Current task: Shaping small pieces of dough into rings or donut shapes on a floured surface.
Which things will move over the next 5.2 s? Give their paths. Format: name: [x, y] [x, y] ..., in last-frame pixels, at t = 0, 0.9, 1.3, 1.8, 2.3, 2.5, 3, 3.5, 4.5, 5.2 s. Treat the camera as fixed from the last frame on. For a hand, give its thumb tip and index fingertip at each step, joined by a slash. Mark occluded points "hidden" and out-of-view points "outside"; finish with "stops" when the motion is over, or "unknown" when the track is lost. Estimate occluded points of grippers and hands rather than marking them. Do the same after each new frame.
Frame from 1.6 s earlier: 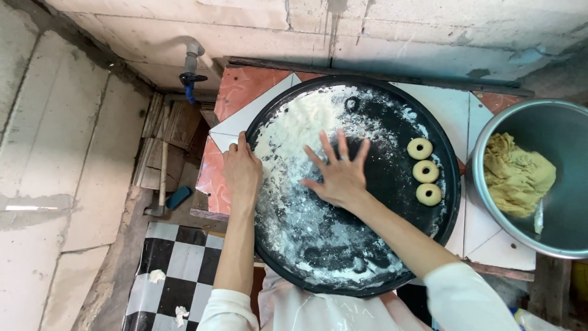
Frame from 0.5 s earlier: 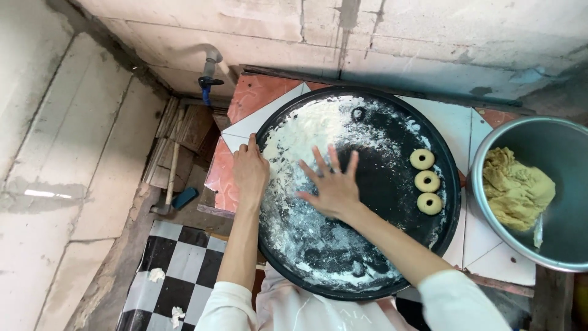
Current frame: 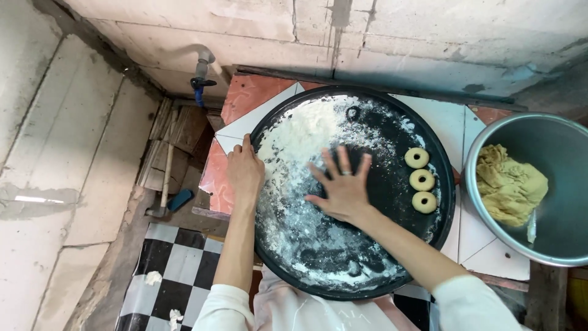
right hand: [302, 195]/[307, 164] [333, 152]/[345, 124] [299, 158]/[307, 129] [291, 175]/[296, 148] [302, 184]/[307, 154] [306, 154]/[314, 125] [280, 172]/[287, 142] [304, 184]/[310, 155] [332, 198]/[336, 175] [346, 202]/[333, 180]

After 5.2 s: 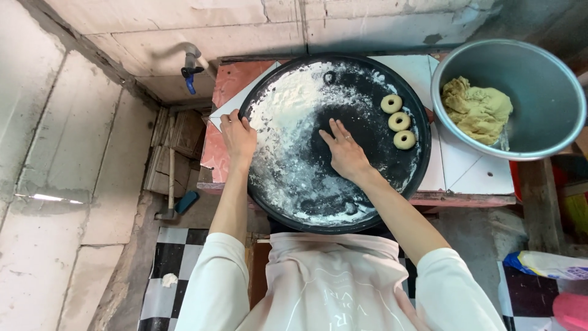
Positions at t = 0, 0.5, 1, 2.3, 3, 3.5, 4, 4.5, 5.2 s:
left hand: [242, 120]/[237, 113] [244, 116]/[237, 108] [248, 116]/[237, 105] [369, 123]/[352, 91] [357, 133]/[336, 106] [362, 117]/[342, 97] [379, 150]/[365, 123] [349, 142]/[354, 122] [386, 125]/[371, 99]
right hand: [335, 149]/[320, 133] [316, 115]/[322, 93] [304, 110]/[312, 88] [414, 156]/[431, 129] stops

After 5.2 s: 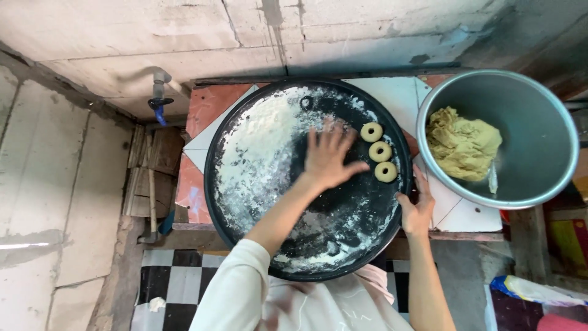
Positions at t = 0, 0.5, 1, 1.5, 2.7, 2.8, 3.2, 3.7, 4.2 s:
small dough ball: hidden [321, 165] hidden hidden hidden hidden hidden [309, 168] hidden
left hand: [372, 164]/[355, 132] [385, 187]/[377, 143] [382, 204]/[371, 157] [336, 169]/[327, 143] [358, 187]/[355, 151] [377, 177]/[363, 135] [357, 192]/[336, 148] [338, 175]/[309, 135] [347, 151]/[324, 112]

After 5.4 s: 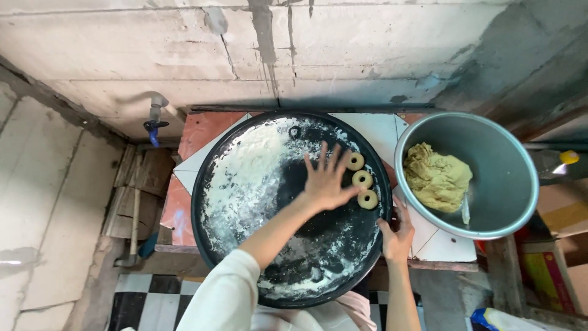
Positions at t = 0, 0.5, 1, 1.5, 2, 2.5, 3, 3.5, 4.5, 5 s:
left hand: [366, 186]/[352, 152] [352, 207]/[342, 168] [329, 208]/[335, 177] [315, 227]/[330, 185] [300, 209]/[306, 165] [319, 195]/[296, 157] [327, 178]/[303, 149] [351, 193]/[334, 160] [344, 218]/[329, 182] [314, 189]/[297, 167]

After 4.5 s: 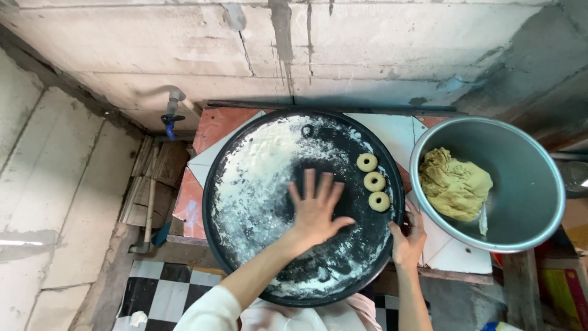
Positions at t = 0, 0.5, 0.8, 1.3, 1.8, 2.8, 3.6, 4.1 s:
left hand: [355, 221]/[341, 184] [326, 190]/[310, 167] [373, 207]/[359, 171] [368, 228]/[353, 187] [352, 227]/[334, 181] [364, 197]/[345, 161] [337, 183]/[317, 158] [360, 221]/[349, 181]

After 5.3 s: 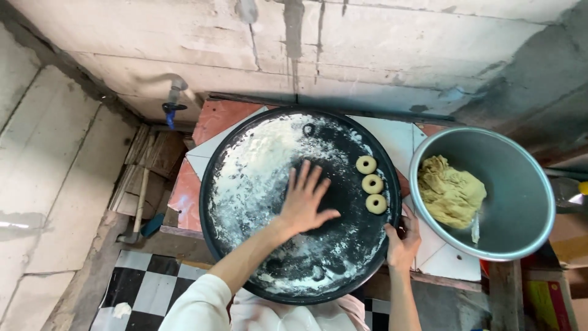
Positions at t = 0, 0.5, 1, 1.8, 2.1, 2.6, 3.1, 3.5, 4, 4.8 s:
left hand: [343, 215]/[330, 180] [341, 184]/[322, 158] [345, 183]/[327, 154] [326, 186]/[312, 169] [364, 198]/[346, 173] [352, 211]/[340, 187] [324, 196]/[320, 176] [330, 180]/[313, 157] [335, 187]/[318, 157] [284, 180]/[310, 188]
right hand: [386, 225]/[405, 202] [387, 226]/[406, 203] [385, 226]/[404, 203] [388, 224]/[404, 201] [388, 224]/[404, 200] [387, 224]/[404, 201] [386, 224]/[403, 201] [386, 223]/[403, 199] [389, 216]/[404, 197] [368, 233]/[366, 217]

